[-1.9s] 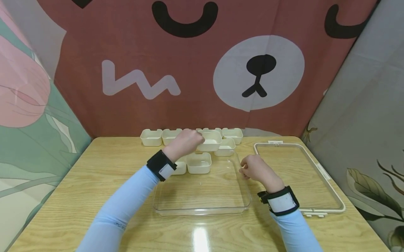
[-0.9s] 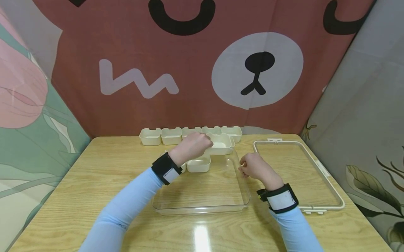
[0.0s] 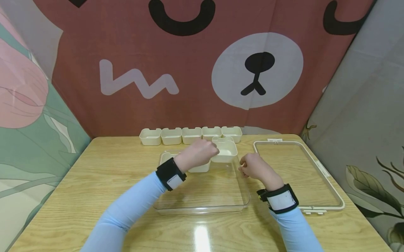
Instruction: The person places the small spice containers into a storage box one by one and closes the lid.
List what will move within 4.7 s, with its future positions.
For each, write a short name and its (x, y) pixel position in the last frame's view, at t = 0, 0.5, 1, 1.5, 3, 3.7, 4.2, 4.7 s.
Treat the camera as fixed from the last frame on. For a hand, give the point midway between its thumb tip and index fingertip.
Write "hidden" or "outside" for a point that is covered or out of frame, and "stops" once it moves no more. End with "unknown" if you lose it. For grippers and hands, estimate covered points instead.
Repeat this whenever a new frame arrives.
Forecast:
small cream spice container: (223, 151) (224, 155) (224, 158) stops
left hand: (212, 153) (213, 156) (213, 159) (212, 161) (213, 164) (213, 164) (215, 163) (217, 154)

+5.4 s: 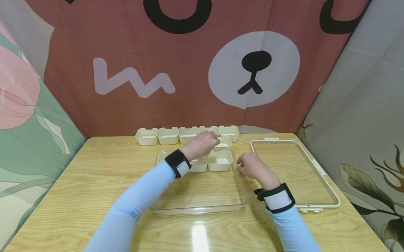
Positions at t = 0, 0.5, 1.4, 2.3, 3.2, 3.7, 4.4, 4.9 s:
small cream spice container: (222, 143) (222, 143) (222, 143) (223, 143) (223, 143) (221, 143) (216, 141) (210, 138)
left hand: (216, 144) (215, 140) (214, 145) (214, 144) (215, 142) (213, 141) (206, 140) (200, 139)

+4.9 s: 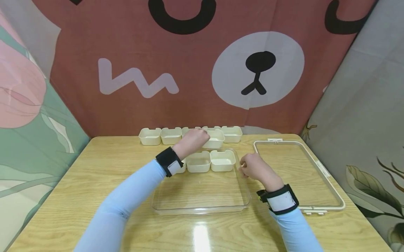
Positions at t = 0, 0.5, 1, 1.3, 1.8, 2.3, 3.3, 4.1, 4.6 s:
small cream spice container: (213, 139) (206, 137) (201, 138) (197, 139) (194, 142) (189, 146) (184, 155) (182, 165) (181, 171)
left hand: (203, 139) (195, 139) (190, 142) (186, 144) (183, 147) (177, 151) (173, 162) (171, 172) (169, 178)

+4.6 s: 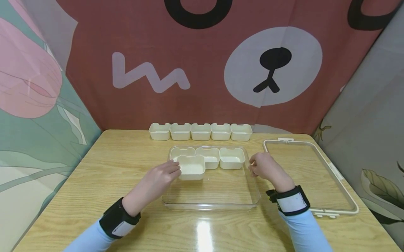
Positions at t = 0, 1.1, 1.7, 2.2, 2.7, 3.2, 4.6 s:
small cream spice container: (191, 167) (185, 169) (184, 171) (184, 172) stops
left hand: (179, 174) (173, 175) (173, 176) stops

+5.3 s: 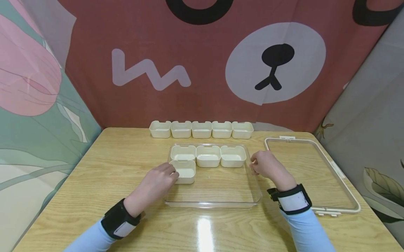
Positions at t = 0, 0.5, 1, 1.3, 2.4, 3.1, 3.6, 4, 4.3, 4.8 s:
left hand: (176, 176) (175, 167) (167, 152) (165, 146) (164, 131) (161, 127) (156, 129) stops

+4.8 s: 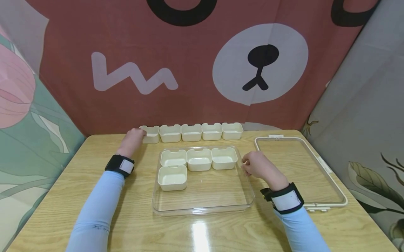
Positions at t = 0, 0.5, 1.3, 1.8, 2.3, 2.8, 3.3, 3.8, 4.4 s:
small cream spice container: (149, 134) (149, 135) (146, 135) (145, 132) (145, 133) (148, 137) (152, 135) (156, 135) (162, 137)
left hand: (144, 137) (143, 137) (140, 138) (139, 137) (140, 137) (142, 141) (144, 141) (149, 142) (154, 144)

